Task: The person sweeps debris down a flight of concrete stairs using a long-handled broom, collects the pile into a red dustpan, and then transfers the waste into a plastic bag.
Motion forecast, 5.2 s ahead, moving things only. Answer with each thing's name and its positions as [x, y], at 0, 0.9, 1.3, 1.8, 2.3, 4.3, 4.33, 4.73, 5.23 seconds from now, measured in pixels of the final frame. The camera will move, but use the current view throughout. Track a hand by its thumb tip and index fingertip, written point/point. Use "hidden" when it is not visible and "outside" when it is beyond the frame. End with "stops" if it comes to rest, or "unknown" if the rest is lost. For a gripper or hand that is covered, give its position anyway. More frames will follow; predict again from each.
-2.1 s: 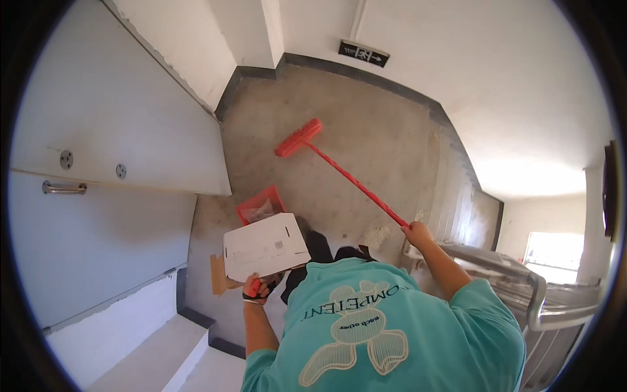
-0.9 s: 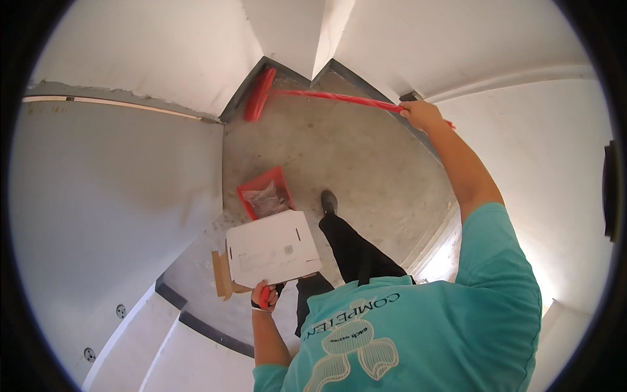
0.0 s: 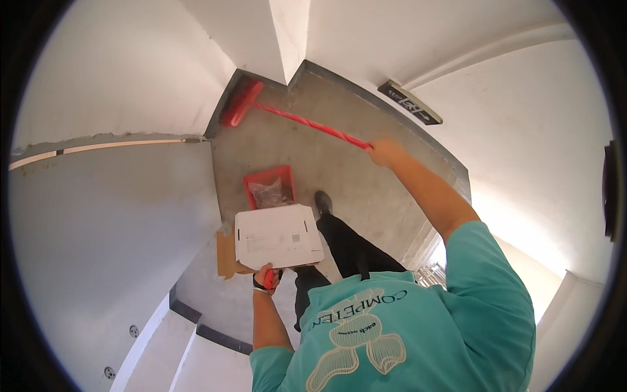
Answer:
red long-handled broom: [306, 122] [360, 135] [372, 181] [381, 170] [380, 179] [410, 243] [411, 238] [410, 281] [463, 240]
red long-handled dustpan: [269, 189] [278, 191] [286, 196] [300, 194] [310, 201] [340, 237] [344, 235] [372, 218] [403, 218]
flat white cardboard box: [277, 237] [279, 238] [283, 241] [292, 236] [300, 242] [319, 262] [323, 260] [349, 246] [379, 245]
patterned tote bag with black handles: hidden hidden hidden hidden hidden [309, 288] [313, 286] [334, 275] [363, 273]
clear plastic bag: [267, 193] [276, 195] [284, 199] [297, 198] [307, 203] [338, 240] [342, 238] [369, 220] [401, 219]
left hand: [270, 263]/[273, 264] [269, 263]/[273, 264] [272, 264]/[273, 267] [279, 256]/[280, 260] [286, 262]/[287, 265] [299, 275]/[302, 280] [302, 274]/[306, 279] [333, 259]/[333, 262] [367, 257]/[367, 258]
right hand: [369, 147]/[373, 148] [426, 171]/[432, 174] [433, 237]/[439, 241] [430, 209]/[435, 213] [411, 228]/[413, 234] [406, 281]/[403, 280] [406, 282]/[403, 281] [405, 338]/[400, 343] [449, 254]/[450, 250]

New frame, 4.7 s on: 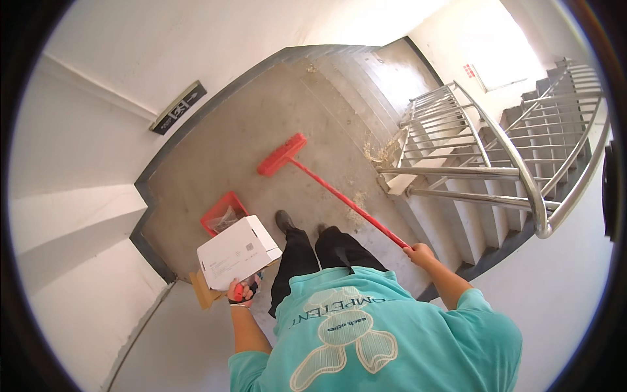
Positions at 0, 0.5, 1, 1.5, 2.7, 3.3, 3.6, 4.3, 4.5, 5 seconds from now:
red long-handled broom: [338, 194] [326, 95] [304, 139] [315, 166] [388, 230] [375, 199] [351, 173] [388, 194] [388, 186] [381, 222]
red long-handled dustpan: [224, 215] [234, 185] [234, 189] [238, 193] [296, 173] [315, 188] [311, 193] [340, 189] [350, 185] [344, 189]
flat white cardboard box: [237, 253] [241, 232] [241, 235] [243, 236] [275, 211] [291, 223] [292, 229] [315, 208] [328, 201] [322, 205]
patterned tote bag with black handles: [254, 283] [256, 267] [250, 271] [251, 271] [273, 247] hidden hidden hidden hidden hidden
clear plastic bag: [224, 219] [233, 189] [234, 194] [237, 198] [294, 177] [313, 189] [308, 195] [337, 188] [348, 184] [345, 186]
left hand: [233, 279]/[242, 277] [235, 259]/[245, 254] [234, 265]/[240, 263] [234, 264]/[241, 264] [255, 231]/[259, 237] [270, 236]/[269, 242] [273, 242]/[272, 248] [299, 211]/[295, 214] [313, 202]/[309, 205] unknown
right hand: [402, 248]/[408, 253] [327, 129]/[329, 120] [346, 189]/[340, 171] [373, 219]/[369, 211] [407, 290]/[407, 282] [394, 263]/[394, 256] [384, 213]/[383, 207] [392, 234]/[395, 226] [389, 224]/[393, 215] [397, 262]/[392, 255]

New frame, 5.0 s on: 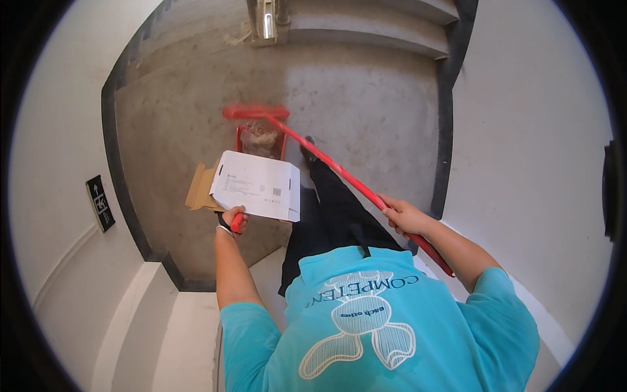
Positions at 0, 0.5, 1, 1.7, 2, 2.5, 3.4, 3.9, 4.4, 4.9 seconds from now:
red long-handled broom: [328, 162] [319, 190] [297, 130] [289, 152] [297, 183] [349, 165] [274, 175] [224, 150] [159, 162] [192, 179]
red long-handled dustpan: [266, 142] [264, 152] [262, 148] [240, 171] [241, 165] [252, 161] [233, 173] [200, 166] [197, 186] [213, 213]
flat white cardboard box: [258, 185] [258, 192] [254, 193] [238, 216] [239, 209] [252, 205] [231, 217] [205, 206] [212, 222] [233, 242]
clear plastic bag: [262, 139] [261, 145] [260, 151] [239, 174] [240, 168] [251, 163] [233, 176] [200, 168] [198, 188] [214, 214]
right hand: [386, 209]/[377, 194] [373, 227]/[365, 212] [347, 174]/[342, 156] [344, 208]/[340, 189] [363, 230]/[356, 215] [379, 202]/[374, 195] [336, 222]/[331, 200] [266, 163]/[263, 152] [178, 165]/[176, 157] [223, 184]/[217, 174]

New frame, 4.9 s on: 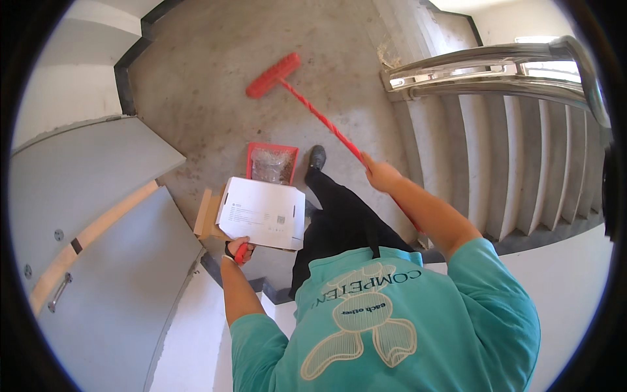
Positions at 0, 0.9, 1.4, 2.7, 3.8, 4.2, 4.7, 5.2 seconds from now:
red long-handled broom: [325, 122] [284, 141] [308, 200] [283, 156] [390, 172] [379, 183] [415, 104] outside
red long-handled dustpan: [271, 164] [242, 172] [248, 195] [253, 189] [229, 163] [180, 169] [129, 223] [85, 150]
flat white cardboard box: [261, 214] [242, 211] [248, 231] [248, 225] [252, 223] [227, 240] [194, 267] [121, 204]
clear plastic bag: [270, 167] [242, 175] [247, 197] [252, 191] [228, 165] [179, 172] [132, 225] [86, 152]
left hand: [247, 237]/[246, 248] [237, 231]/[239, 237] [242, 250]/[244, 254] [241, 245]/[241, 248] [247, 261]/[248, 261] [237, 295]/[236, 292] [201, 319]/[208, 316] [125, 255]/[131, 258]
right hand: [368, 171]/[364, 154] [315, 181]/[310, 167] [351, 249]/[345, 233] [305, 196]/[300, 183] [403, 246]/[402, 235] [417, 269]/[417, 263] [570, 222]/[562, 206] unknown

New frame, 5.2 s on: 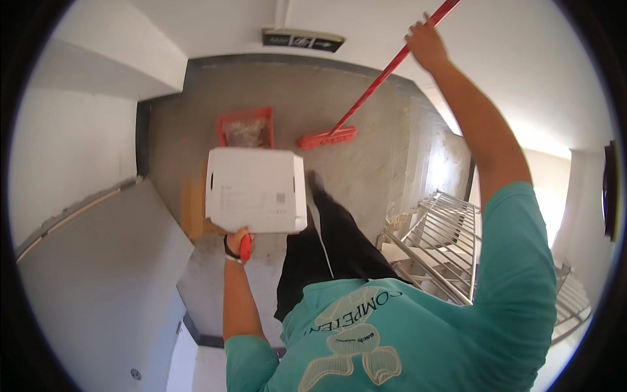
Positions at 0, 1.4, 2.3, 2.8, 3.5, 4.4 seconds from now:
red long-handled broom: [377, 83] [379, 103] stops
red long-handled dustpan: [246, 130] [217, 194] [257, 171] [260, 176] [264, 168] [266, 164]
flat white cardboard box: [255, 190] [202, 236] [200, 213] [201, 197] stops
patterned tote bag with black handles: hidden [226, 278] [226, 246] [253, 256] [201, 242] [191, 225]
clear plastic bag: [246, 133] [170, 247] [224, 213] [227, 221] [231, 203] [241, 195]
left hand: [244, 229]/[246, 233] [185, 292]/[186, 281] [217, 264]/[223, 257] [234, 278]/[237, 273] [194, 273]/[195, 268] [182, 250]/[183, 257]
right hand: [412, 42]/[413, 44] [213, 311]/[206, 302] [298, 252]/[297, 245] [296, 253]/[295, 247] [307, 232]/[307, 228] [303, 241]/[302, 225]

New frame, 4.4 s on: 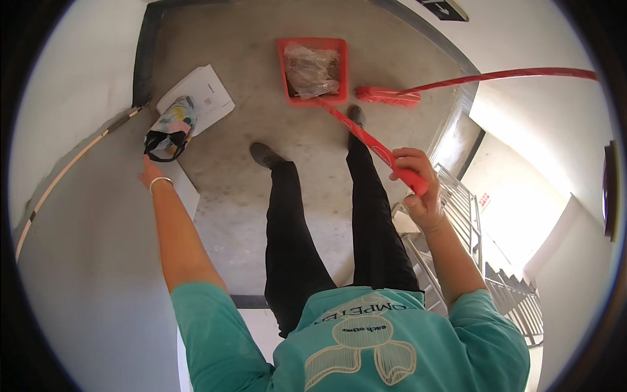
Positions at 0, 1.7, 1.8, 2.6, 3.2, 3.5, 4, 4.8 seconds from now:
red long-handled dustpan: [313, 74] [324, 59] stops
patterned tote bag with black handles: [172, 125] [183, 116] [183, 116] [183, 116] [183, 116] [183, 116] hidden hidden
clear plastic bag: [312, 71] [338, 62] [339, 64] [339, 87] [367, 80] [376, 76] [500, 135] [504, 192]
left hand: [148, 154]/[146, 166] [331, 77]/[333, 79] [333, 76]/[335, 78] [294, 77]/[280, 75] [229, 146]/[219, 141] [246, 128]/[239, 119] [491, 102]/[484, 93] [507, 174]/[507, 166]
right hand: [403, 192]/[401, 164] [370, 95]/[374, 86] [364, 88]/[370, 77] [365, 93]/[360, 89] [396, 81]/[394, 81] [411, 76]/[403, 73] [513, 156]/[510, 149] [505, 210]/[507, 203]

